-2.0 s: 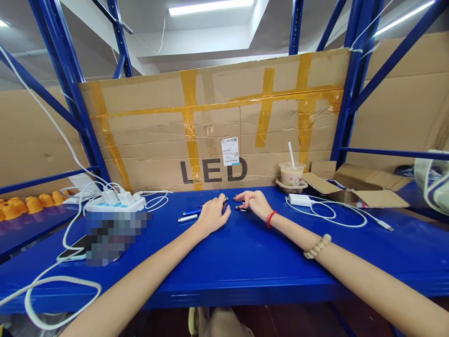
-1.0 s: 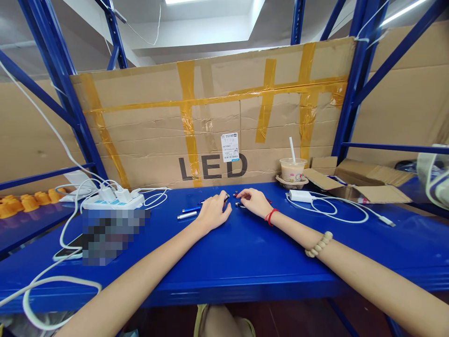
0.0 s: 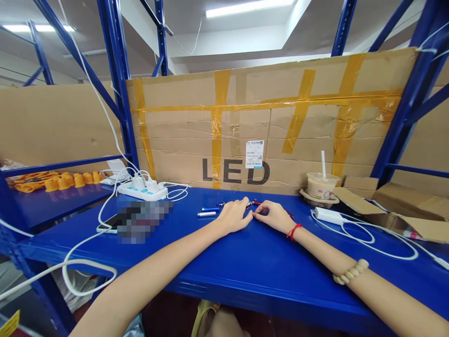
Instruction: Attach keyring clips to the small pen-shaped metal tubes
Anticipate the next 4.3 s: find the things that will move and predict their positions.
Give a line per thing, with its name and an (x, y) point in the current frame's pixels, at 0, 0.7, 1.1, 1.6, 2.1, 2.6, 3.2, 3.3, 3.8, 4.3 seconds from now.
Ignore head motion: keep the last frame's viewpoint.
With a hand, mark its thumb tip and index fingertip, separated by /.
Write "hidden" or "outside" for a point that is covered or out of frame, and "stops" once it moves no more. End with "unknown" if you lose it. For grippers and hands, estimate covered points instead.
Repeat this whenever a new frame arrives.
left hand: (251, 211)/(248, 207) (251, 210)/(248, 208) (250, 205)/(249, 207) (251, 206)/(250, 209) (254, 209)/(258, 205) (251, 205)/(255, 205) (252, 211)/(255, 211) (252, 211)/(255, 212) (250, 211)/(251, 213) (250, 209)/(255, 206)
right hand: (254, 213)/(256, 215) (255, 214)/(251, 212) (255, 212)/(255, 215) (256, 201)/(256, 204) (256, 205)/(258, 208) (255, 206)/(256, 205) (256, 210)/(261, 214) (255, 211)/(261, 214) (255, 210)/(263, 215) (254, 206)/(261, 214)

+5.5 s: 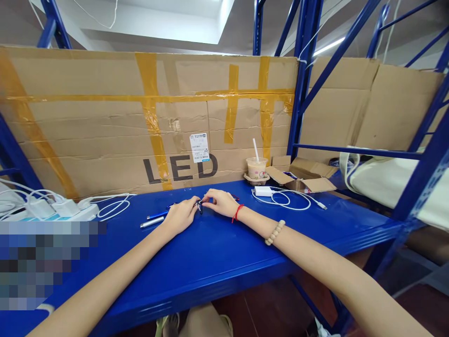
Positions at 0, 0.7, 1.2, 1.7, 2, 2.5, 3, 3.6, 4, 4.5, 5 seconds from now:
small dark keyring clip: (200, 207) (200, 210) (200, 208) (199, 204) (199, 202) (198, 197) (198, 199) (198, 201) (198, 201) (199, 205) (202, 207)
right hand: (203, 204)/(204, 203) (203, 206)/(202, 204) (202, 203)/(201, 203) (202, 204)/(205, 208) (197, 205)/(206, 207) (196, 198)/(201, 201) (197, 197)/(200, 201) (198, 199)/(201, 203) (199, 200)/(199, 195) (199, 201)/(199, 198) (200, 203)/(204, 202)

